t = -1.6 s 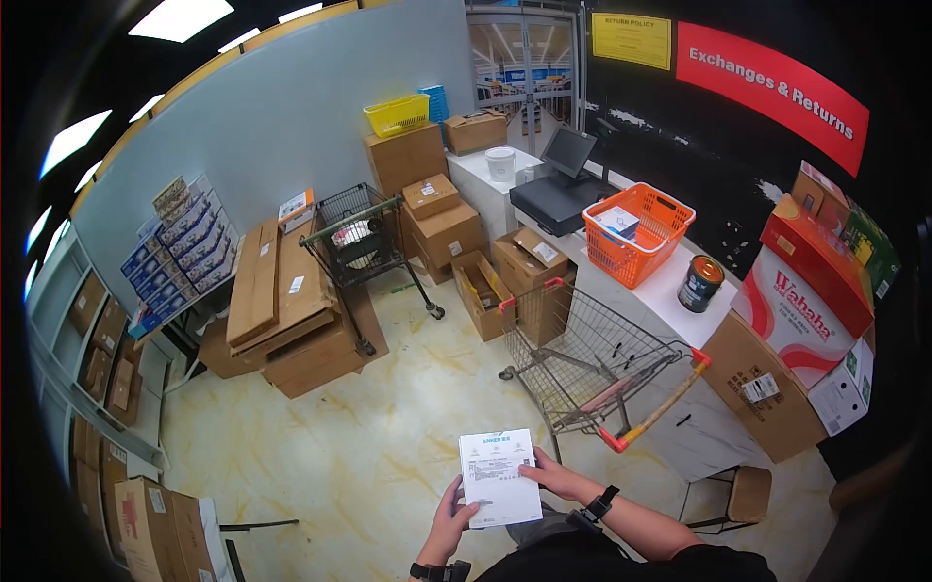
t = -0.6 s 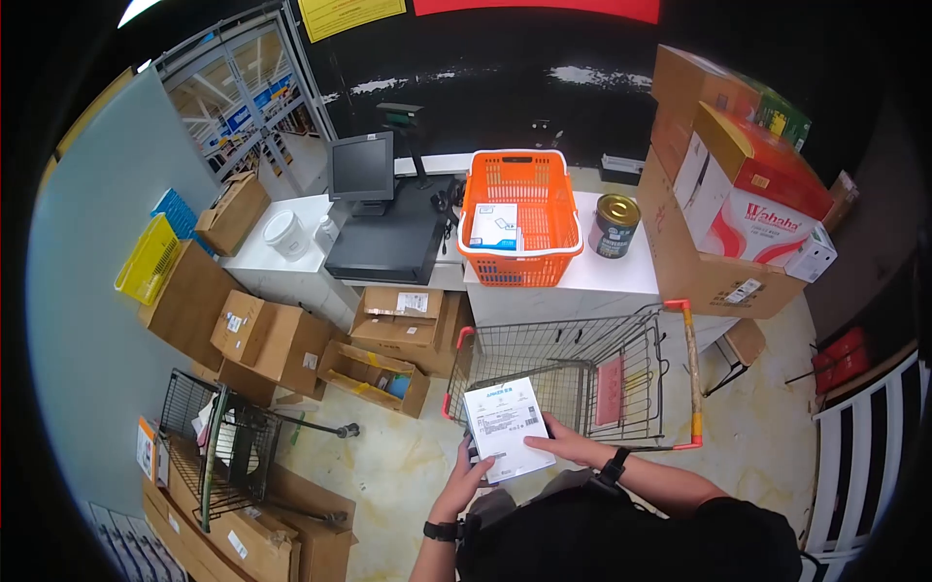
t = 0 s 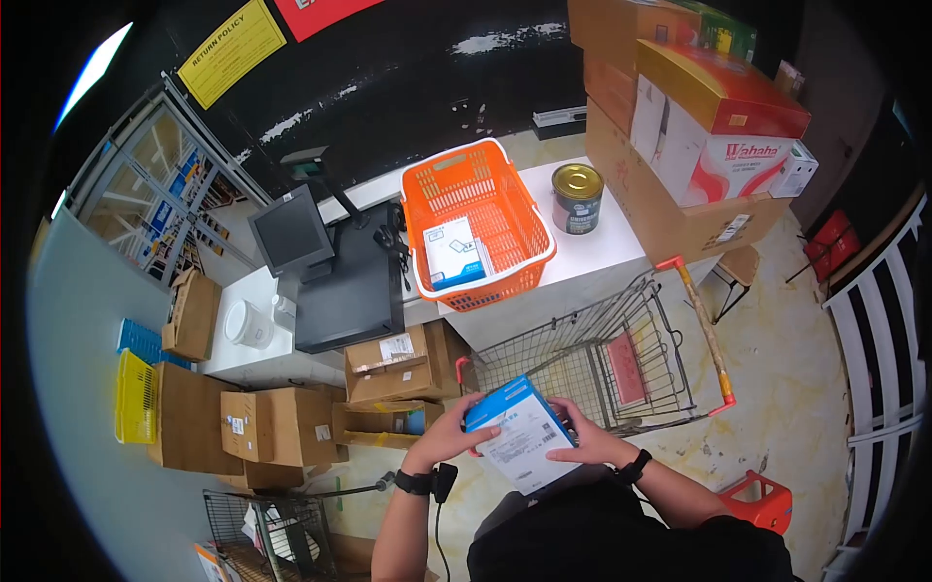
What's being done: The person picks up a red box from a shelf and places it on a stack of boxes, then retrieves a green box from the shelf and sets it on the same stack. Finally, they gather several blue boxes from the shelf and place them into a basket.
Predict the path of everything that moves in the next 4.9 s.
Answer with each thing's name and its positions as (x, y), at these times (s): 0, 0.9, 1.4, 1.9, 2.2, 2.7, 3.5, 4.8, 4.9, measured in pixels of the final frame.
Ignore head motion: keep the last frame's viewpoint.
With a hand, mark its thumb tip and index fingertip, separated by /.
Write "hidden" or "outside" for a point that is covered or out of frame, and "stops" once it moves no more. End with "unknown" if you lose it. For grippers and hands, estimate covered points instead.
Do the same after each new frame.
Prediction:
white and blue Anker box with printed back label: (521, 435) (423, 367) (439, 346) (440, 191) (440, 167) (434, 205) (418, 196) hidden hidden
left hand: (497, 432)/(483, 396) (420, 345)/(442, 341) (409, 298)/(428, 295) (425, 250)/(429, 245) (427, 252)/(430, 248) (426, 252)/(429, 245) (422, 247)/(427, 236) (526, 480)/(527, 475) (539, 481)/(538, 478)
right hand: (549, 455)/(550, 398) (452, 399)/(472, 366) (463, 370)/(476, 350) (468, 212)/(492, 209) (466, 174)/(484, 169) (450, 214)/(462, 212) (482, 249)/(487, 244) outside outside

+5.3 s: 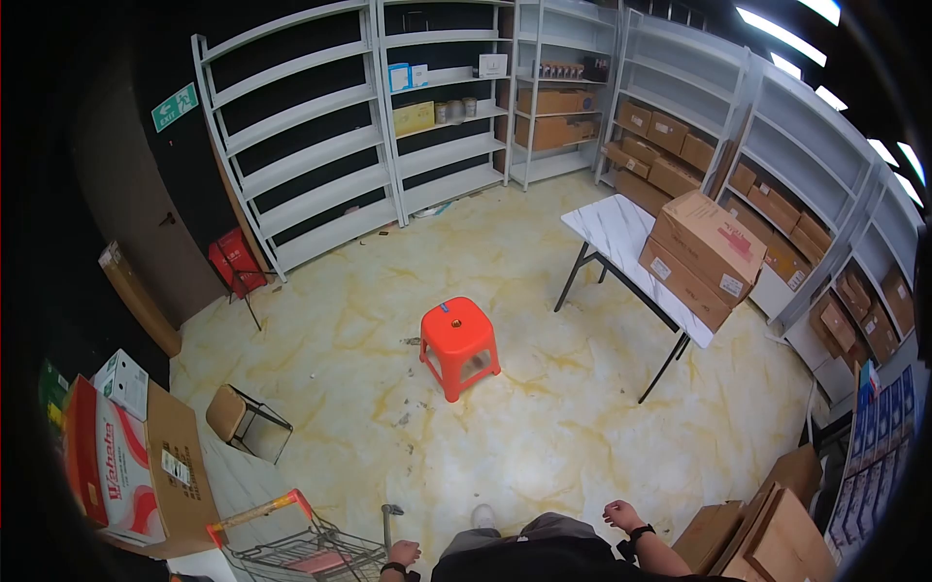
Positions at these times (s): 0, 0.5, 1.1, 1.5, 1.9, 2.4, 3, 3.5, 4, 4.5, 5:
left hand: (418, 544)/(421, 550) (455, 449)/(450, 457) (489, 387)/(485, 395) (485, 316)/(482, 324) (479, 249)/(479, 256) (459, 236)/(460, 240) (440, 199)/(441, 203) (424, 124)/(422, 125) (419, 86)/(416, 85) stops
right hand: (604, 509)/(603, 511) (611, 494)/(610, 501) (630, 366)/(629, 369) (592, 294)/(593, 300) (549, 213)/(550, 217) (531, 185)/(532, 189) (487, 152)/(488, 156) (452, 99)/(450, 98) (427, 76)/(426, 72) (426, 73)/(422, 73) (413, 78)/(405, 76)

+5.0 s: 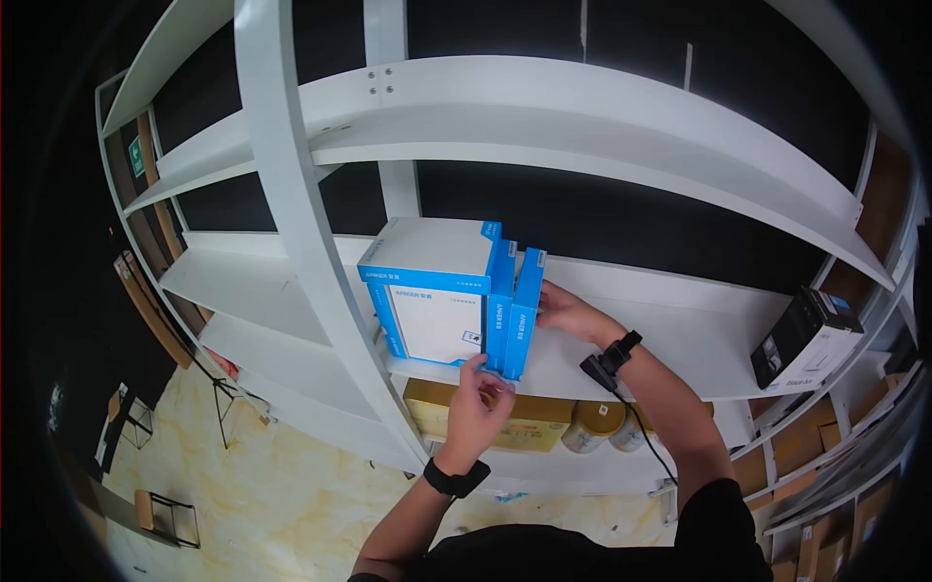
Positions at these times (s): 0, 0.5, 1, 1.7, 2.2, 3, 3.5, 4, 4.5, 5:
white and blue Anker box with charger picture: (524, 313) (562, 336) (599, 354) (644, 357) (653, 381) (609, 360) (550, 459) (434, 573) outside hidden
white and blue Anker box: (501, 306) (546, 316) (577, 312) (608, 335) (616, 355) (610, 316) (559, 426) (396, 549) hidden hidden
white and blue Anker box: (433, 252) (433, 252) (441, 256) (486, 260) (610, 311) (604, 296) (528, 400) (380, 519) outside hidden
left hand: (509, 390)/(487, 358) (540, 390)/(504, 355) (459, 303)/(421, 264) (481, 332)/(517, 310) (566, 389)/(576, 352) (598, 398)/(579, 322) (548, 484)/(537, 442) outside/(382, 563) unknown
right hand: (535, 319)/(516, 283) (576, 347)/(566, 301) (600, 374)/(600, 338) (652, 361)/(632, 329) (671, 379)/(646, 347) (619, 380)/(640, 325) (596, 467)/(610, 381) outside/(425, 526) outside unknown

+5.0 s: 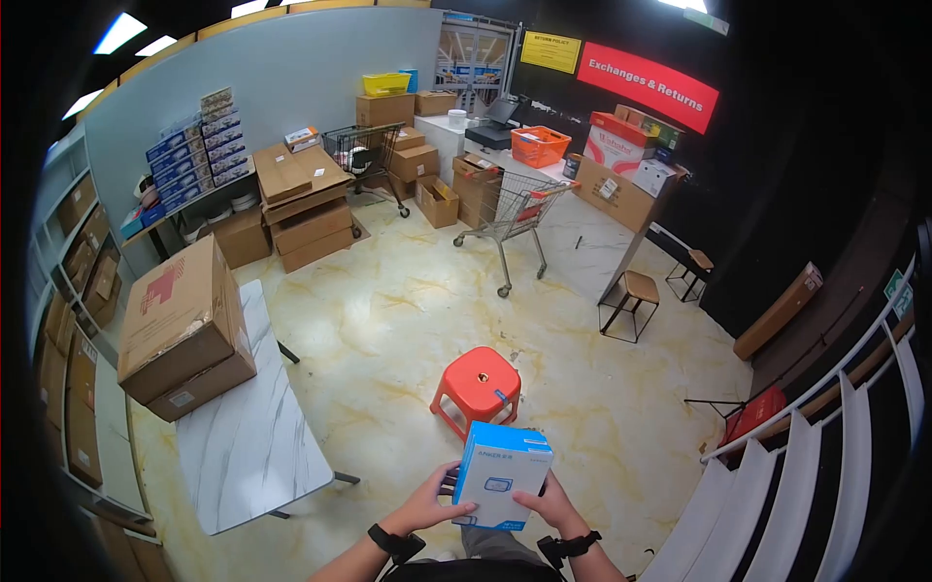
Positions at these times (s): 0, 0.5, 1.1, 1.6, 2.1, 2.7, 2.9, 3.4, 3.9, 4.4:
white and blue Anker box with charger picture: (501, 483) (438, 373) (381, 282) (370, 238) (390, 188) (415, 156) (427, 146) (467, 138) (511, 120) (543, 123)
left hand: (475, 508)/(461, 463) (422, 380)/(412, 369) (357, 280)/(359, 282) (348, 228)/(350, 234) (374, 180)/(375, 188) (403, 148)/(404, 153) (416, 137)/(417, 143) (459, 128)/(460, 134) (503, 111)/(503, 118) (530, 114)/(532, 121)
right hand: (511, 495)/(522, 459) (460, 374)/(459, 369) (390, 269)/(400, 279) (376, 228)/(383, 242) (397, 176)/(404, 187) (419, 146)/(422, 157) (430, 138)/(433, 146) (469, 133)/(473, 140) (510, 115)/(516, 121) (540, 117)/(547, 126)

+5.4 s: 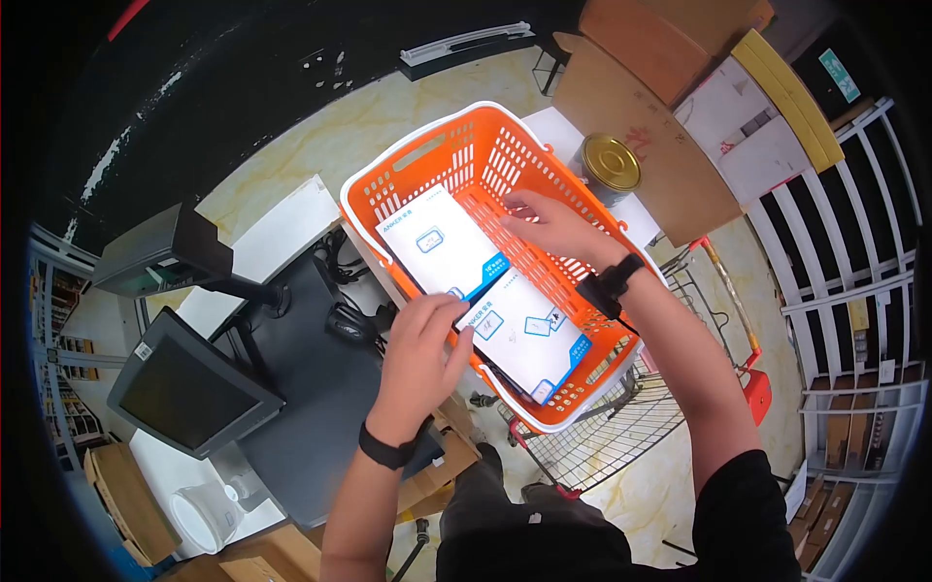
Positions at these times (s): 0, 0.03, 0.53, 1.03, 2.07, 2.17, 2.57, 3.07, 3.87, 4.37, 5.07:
left hand: (470, 336)/(466, 315) (474, 354)/(472, 335) (578, 470)/(582, 456) (699, 543)/(703, 536) unknown
right hand: (504, 220)/(507, 205) (519, 227)/(519, 213) (677, 468)/(671, 453) (681, 572)/(681, 564) unknown

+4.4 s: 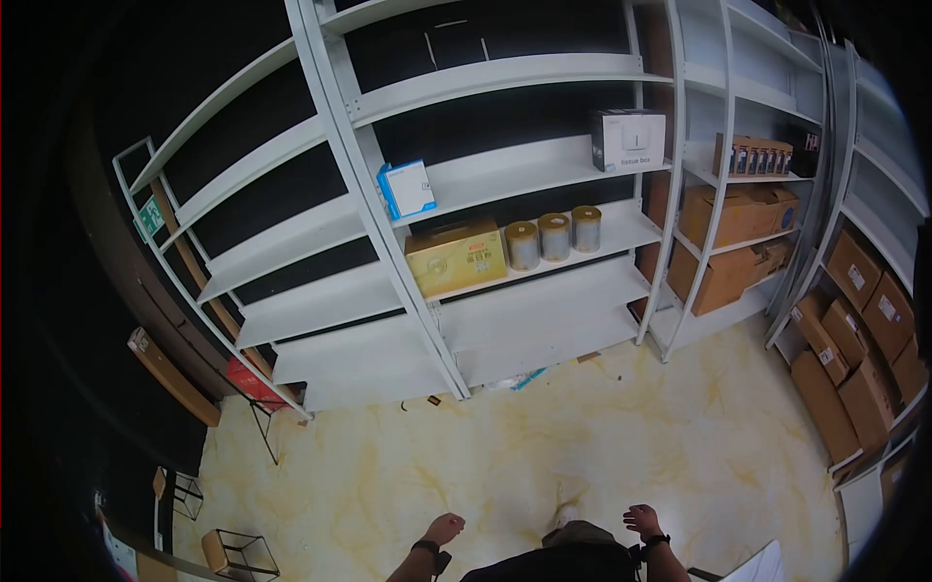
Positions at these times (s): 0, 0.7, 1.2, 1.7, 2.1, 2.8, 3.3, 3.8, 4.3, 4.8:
pair of white and blue Anker boxes: (408, 189) (408, 189) (411, 182) (419, 197) (451, 196) (495, 275) (488, 377) (553, 516) (575, 570) outside
left hand: (465, 522)/(464, 524) (446, 359)/(444, 356) (403, 167)/(398, 161) (420, 170)/(401, 168) (456, 182)/(437, 173) (506, 254)/(481, 256) (520, 348)/(488, 374) (596, 502)/(581, 530) (614, 568)/outside outside
right hand: (630, 507)/(629, 508) (556, 335)/(555, 333) (447, 200)/(447, 186) (436, 191)/(437, 183) (463, 186)/(463, 169) (509, 256)/(500, 248) (503, 345)/(476, 349) (566, 497)/(545, 503) (582, 570)/(561, 572) outside

